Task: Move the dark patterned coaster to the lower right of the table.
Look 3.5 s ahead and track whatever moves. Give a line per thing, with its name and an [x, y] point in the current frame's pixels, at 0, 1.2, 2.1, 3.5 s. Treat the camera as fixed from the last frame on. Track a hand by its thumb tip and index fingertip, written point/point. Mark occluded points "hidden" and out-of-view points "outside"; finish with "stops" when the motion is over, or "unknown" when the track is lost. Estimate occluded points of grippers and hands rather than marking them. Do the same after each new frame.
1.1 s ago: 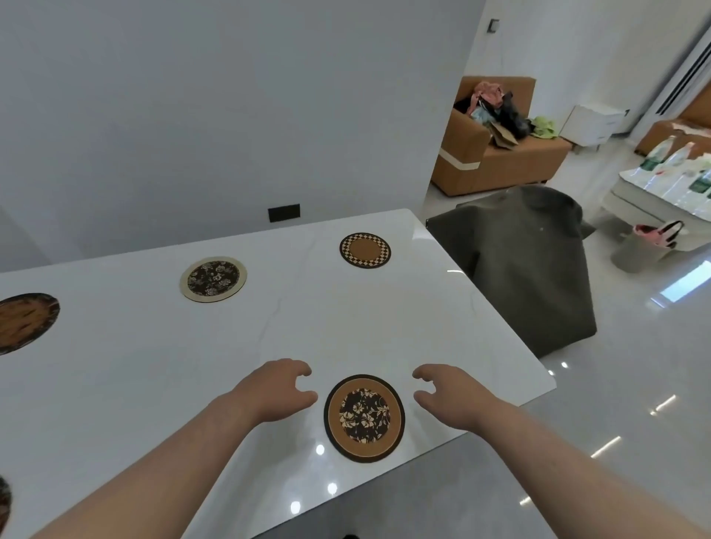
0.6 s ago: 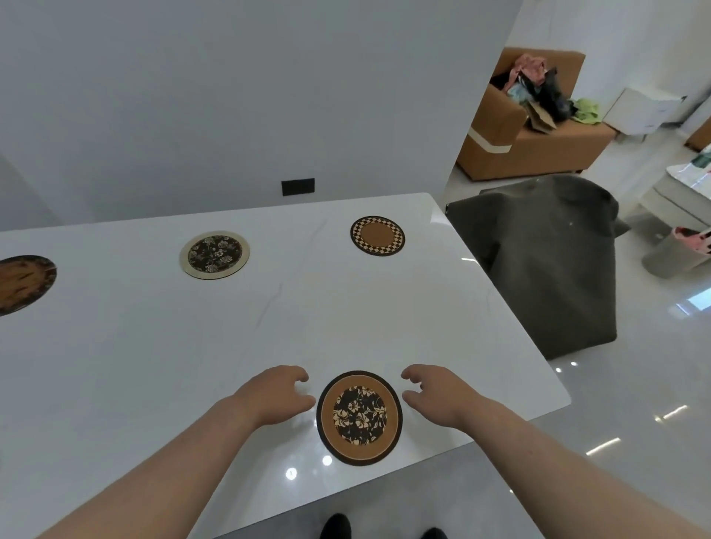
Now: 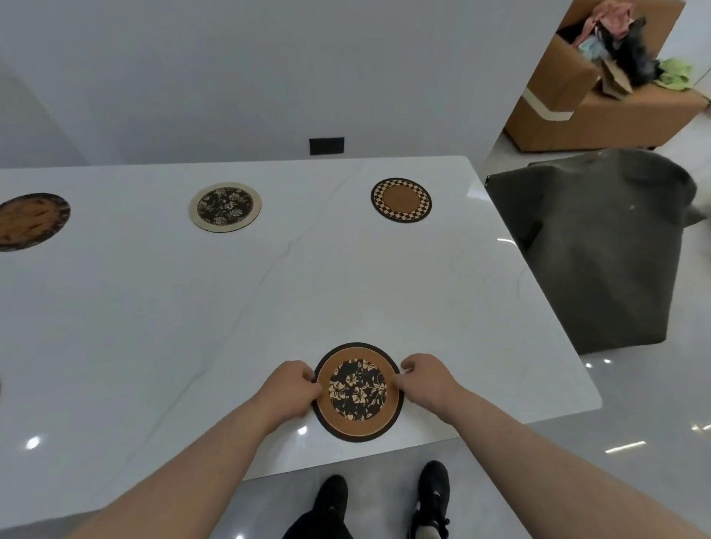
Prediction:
round coaster with black floral center and brown ring: [358, 391] [463, 350] [457, 355] [462, 351]
left hand: [315, 391]/[315, 390] [420, 350]/[417, 341] [434, 382]/[408, 330] [408, 330]/[388, 301]
right hand: [395, 381]/[399, 386] [489, 339]/[488, 336] [485, 364]/[471, 315] [501, 300]/[488, 286]

